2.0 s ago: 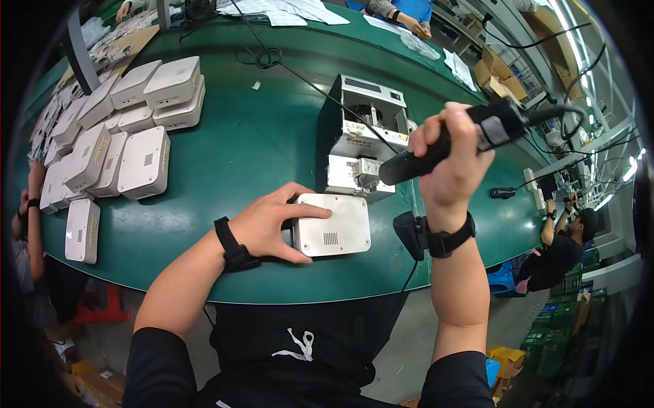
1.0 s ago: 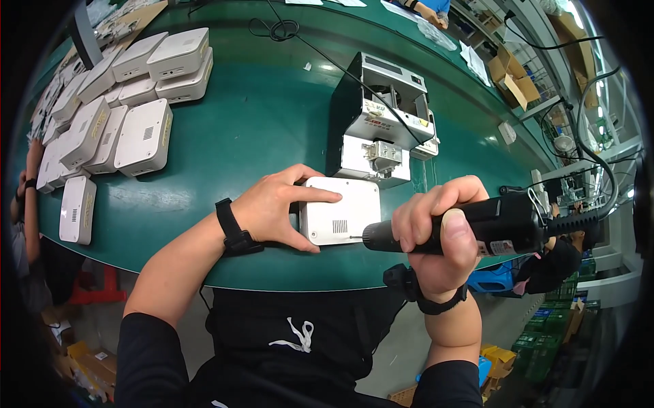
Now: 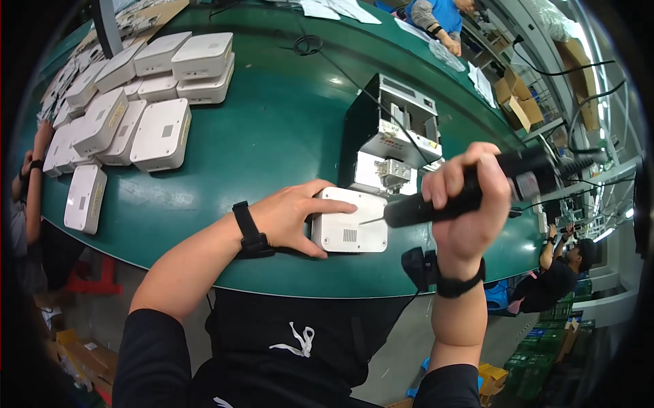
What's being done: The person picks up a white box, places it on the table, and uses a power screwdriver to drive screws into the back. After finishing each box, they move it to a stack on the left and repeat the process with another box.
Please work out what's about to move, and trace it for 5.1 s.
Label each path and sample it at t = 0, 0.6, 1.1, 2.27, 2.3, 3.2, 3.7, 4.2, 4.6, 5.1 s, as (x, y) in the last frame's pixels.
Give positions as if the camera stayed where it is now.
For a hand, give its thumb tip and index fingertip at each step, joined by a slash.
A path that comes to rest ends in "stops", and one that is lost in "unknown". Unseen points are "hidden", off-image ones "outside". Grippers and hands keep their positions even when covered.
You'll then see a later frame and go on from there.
black power screwdriver: (472, 190) (436, 244) (461, 233) (439, 213) (438, 212) (435, 212) (436, 212) (435, 210) (476, 245) (498, 222)
white plastic box: (352, 220) (341, 218) (347, 227) (349, 199) (338, 189) (435, 85) stops
white plastic box: (85, 199) (85, 199) (85, 199) (85, 199) (85, 199) (85, 199) (85, 196) (296, 243) (375, 248) (366, 232)
left hand: (322, 254)/(356, 209) (322, 256)/(354, 210) (321, 254)/(352, 210) (239, 194)/(247, 188) (240, 188)/(243, 183) (306, 193)/(311, 163) (95, 209)/(76, 183) (270, 276)/(302, 249) (343, 277)/(384, 241) (330, 260)/(365, 219)
right hand: (488, 155)/(469, 156) (387, 236)/(397, 213) (447, 212)/(437, 201) (426, 210)/(419, 220) (425, 211)/(417, 220) (421, 210)/(415, 217) (422, 209)/(417, 218) (421, 207)/(415, 217) (490, 229)/(490, 223) (502, 197)/(499, 193)

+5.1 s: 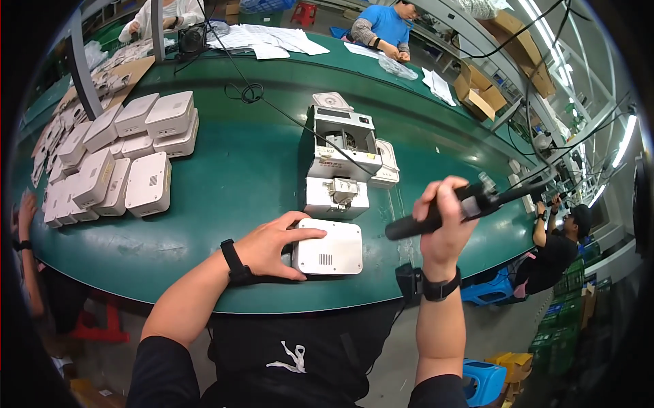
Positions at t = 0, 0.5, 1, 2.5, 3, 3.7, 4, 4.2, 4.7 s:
black power screwdriver: (445, 211) (408, 157) (424, 190) (416, 172) (396, 186) (417, 194) (439, 150) (410, 143) (398, 163)
left hand: (302, 278)/(325, 236) (302, 276)/(325, 234) (301, 277)/(323, 235) (292, 278)/(310, 237) (296, 271)/(315, 224) (308, 281)/(323, 235) stops
right hand: (441, 187)/(440, 185) (407, 125)/(400, 130) (424, 162)/(422, 163) (412, 154)/(413, 149) (373, 177)/(377, 178) (392, 191)/(398, 181) (428, 136)/(421, 132) (393, 115)/(389, 120) (381, 145)/(377, 148)

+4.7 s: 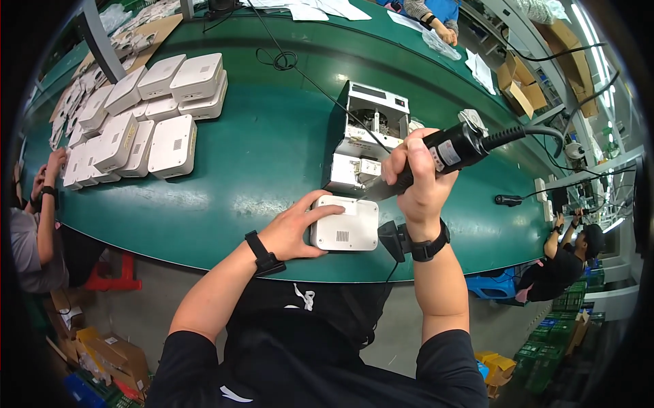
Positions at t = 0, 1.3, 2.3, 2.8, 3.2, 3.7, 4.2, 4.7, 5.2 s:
black power screwdriver: (427, 161) (429, 157) (410, 171) (439, 169) (447, 217) (432, 226) (434, 153) (421, 236) (418, 241)
white plastic box: hidden (358, 226) (353, 224) (335, 217) (337, 210) (331, 211) (325, 217) (318, 215) (317, 213)
right hand: (413, 141)/(409, 141) (420, 133)/(418, 131) (398, 153)/(398, 149) (431, 143)/(426, 142) (441, 204)/(440, 193) (423, 216)/(426, 205) (436, 130)/(433, 127) (423, 229)/(419, 207) (418, 239)/(417, 214)

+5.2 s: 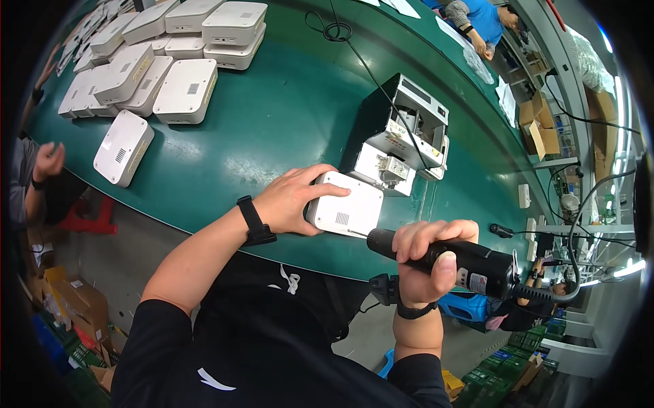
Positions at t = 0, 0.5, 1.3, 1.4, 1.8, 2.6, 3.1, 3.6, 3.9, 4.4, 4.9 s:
black power screwdriver: (443, 259) (431, 253) (466, 185) (463, 203) (417, 254) (423, 237) (446, 271) (448, 271) (452, 266) (456, 262) (485, 193)
white plastic box: (345, 205) (344, 202) (347, 208) (346, 208) (342, 204) (341, 212) (276, 190) (443, 62) stops
white plastic box: (124, 148) (124, 148) (124, 148) (124, 148) (124, 148) (124, 148) (124, 148) (124, 148) (133, 149) (313, 220) (339, 224)
left hand: (314, 228)/(345, 193) (316, 229)/(347, 193) (317, 229)/(346, 193) (317, 229)/(346, 194) (320, 229)/(347, 194) (319, 230)/(343, 191) (234, 178)/(248, 192) (248, 135)/(234, 98) (141, 183)/(123, 140) (285, 240)/(320, 202) (306, 246)/(339, 211)
right hand: (447, 258)/(447, 231) (428, 252)/(430, 228) (478, 161)/(470, 159) (471, 178)/(463, 174) (405, 253)/(410, 215) (419, 229)/(418, 203) (454, 257)/(454, 255) (462, 257)/(460, 255) (463, 253)/(462, 249) (459, 247)/(460, 242) (493, 167)/(486, 162)

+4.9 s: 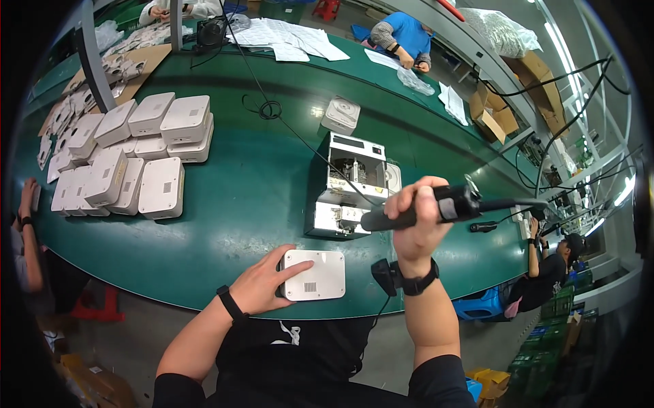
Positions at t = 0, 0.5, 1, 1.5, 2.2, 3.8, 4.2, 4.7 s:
black power screwdriver: (422, 210) (419, 235) (405, 237) (415, 219) (400, 216) (394, 224) (394, 221) (409, 202)
white plastic box: (314, 274) (318, 264) (318, 264) (321, 265) (327, 261) stops
left hand: (293, 300)/(311, 263) (298, 289)/(319, 255) (296, 290)/(318, 254) (300, 289)/(321, 253) (307, 286)/(328, 249) (311, 289)/(323, 252) stops
right hand: (420, 186)/(415, 183) (420, 217)/(416, 209) (399, 223)/(399, 219) (411, 199)/(406, 200) (399, 197)/(393, 194) (390, 207)/(389, 201) (394, 202)/(391, 201) (412, 180)/(407, 179)

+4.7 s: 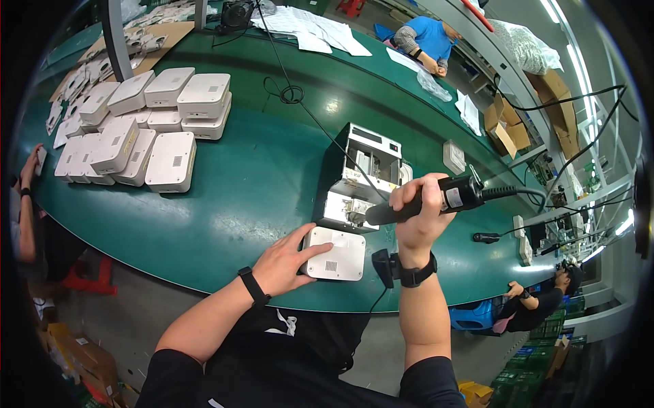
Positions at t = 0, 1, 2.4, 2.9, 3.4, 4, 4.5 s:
black power screwdriver: (425, 202) (376, 229) hidden hidden hidden (386, 325) (407, 306)
white plastic box: (334, 254) (335, 261) (370, 288) (361, 290) (358, 293) (356, 296) (355, 269)
left hand: (313, 279)/(331, 246) (319, 281)/(340, 251) (342, 309)/(366, 298) (336, 310)/(364, 294) (326, 306)/(359, 283) (327, 308)/(358, 284) (331, 284)/(344, 234)
right hand: (431, 181)/(425, 179) (356, 218)/(363, 211) unknown

